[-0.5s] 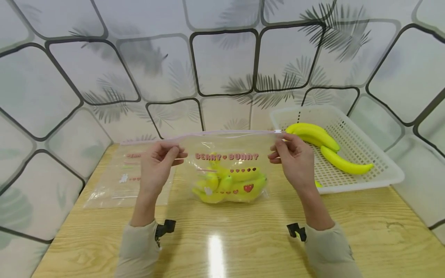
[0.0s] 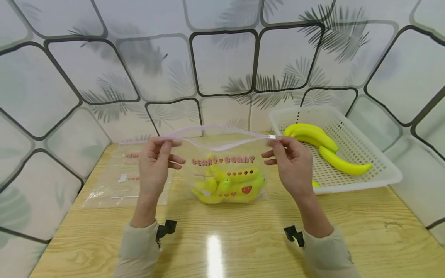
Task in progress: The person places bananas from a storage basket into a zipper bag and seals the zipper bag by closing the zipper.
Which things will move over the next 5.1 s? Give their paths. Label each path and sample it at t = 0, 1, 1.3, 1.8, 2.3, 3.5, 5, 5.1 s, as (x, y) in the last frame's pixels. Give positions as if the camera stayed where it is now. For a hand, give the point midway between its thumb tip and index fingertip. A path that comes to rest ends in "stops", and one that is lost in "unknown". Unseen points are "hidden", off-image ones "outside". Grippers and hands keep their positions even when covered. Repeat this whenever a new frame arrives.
clear zipper bag filled with bananas: (225, 170) (217, 170) (216, 171) (213, 170) (213, 171) (221, 172) (228, 177) (228, 177)
left hand: (172, 142) (252, 153) (257, 161) (252, 161) (248, 157) (245, 157) (235, 155) (236, 157)
right hand: (272, 142) (266, 153) (259, 157) (256, 160) (260, 157) (268, 150) (251, 157) (251, 159)

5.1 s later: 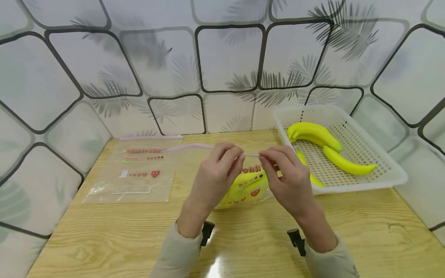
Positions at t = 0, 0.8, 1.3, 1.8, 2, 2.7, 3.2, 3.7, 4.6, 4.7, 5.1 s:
left hand: (243, 155) (234, 152) (225, 150) (217, 150) (213, 149) (193, 144) (177, 141) (182, 141) (191, 151) (192, 152) (195, 156)
right hand: (259, 158) (261, 158) (262, 158) (263, 158) (264, 158) (266, 157) (270, 153) (270, 153) (263, 157) (259, 162) (251, 172)

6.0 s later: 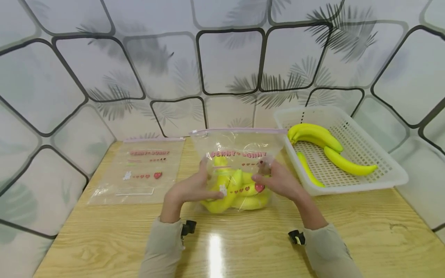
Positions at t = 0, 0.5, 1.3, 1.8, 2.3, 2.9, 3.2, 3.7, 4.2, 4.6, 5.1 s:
clear zipper bag filled with bananas: (237, 171) (237, 170) (236, 166) (234, 165) (231, 163) (232, 161) (232, 161) (232, 163) (232, 161) (229, 159) (228, 162)
left hand: (215, 173) (215, 169) (211, 170) (219, 172) (215, 170) (213, 167) (213, 168) (212, 165) (213, 160) (212, 157) (212, 166)
right hand: (254, 173) (261, 167) (257, 175) (251, 178) (246, 178) (246, 181) (242, 176) (238, 164) (237, 159) (238, 156) (243, 166)

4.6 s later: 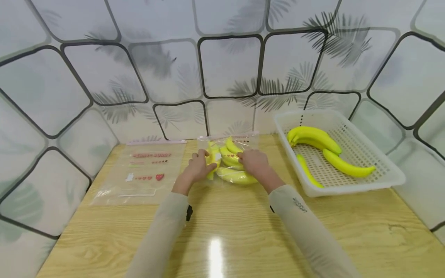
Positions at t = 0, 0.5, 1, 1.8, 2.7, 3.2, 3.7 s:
left hand: (213, 158) (212, 167) (212, 167) (202, 179) (180, 175) (156, 182) unknown
right hand: (238, 158) (243, 167) (245, 169) (255, 172) (253, 178) (218, 188) (167, 203)

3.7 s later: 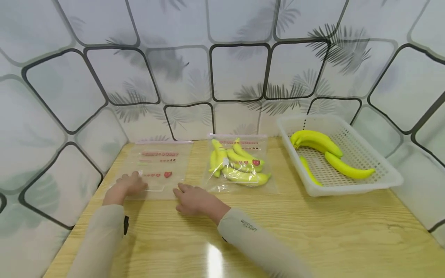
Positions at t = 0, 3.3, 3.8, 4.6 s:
right hand: (176, 199) (174, 206) (166, 215) (176, 208)

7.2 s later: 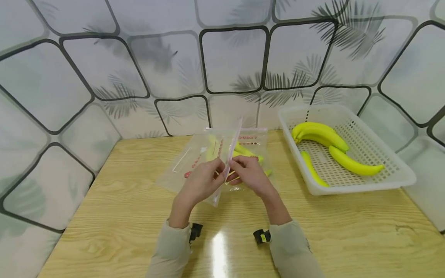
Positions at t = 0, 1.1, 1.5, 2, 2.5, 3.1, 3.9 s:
left hand: (226, 174) (213, 160) (210, 154) (216, 157) (207, 154) (201, 156) (213, 165)
right hand: (226, 164) (232, 167) (234, 165) (235, 164) (241, 161) (244, 162) (240, 167)

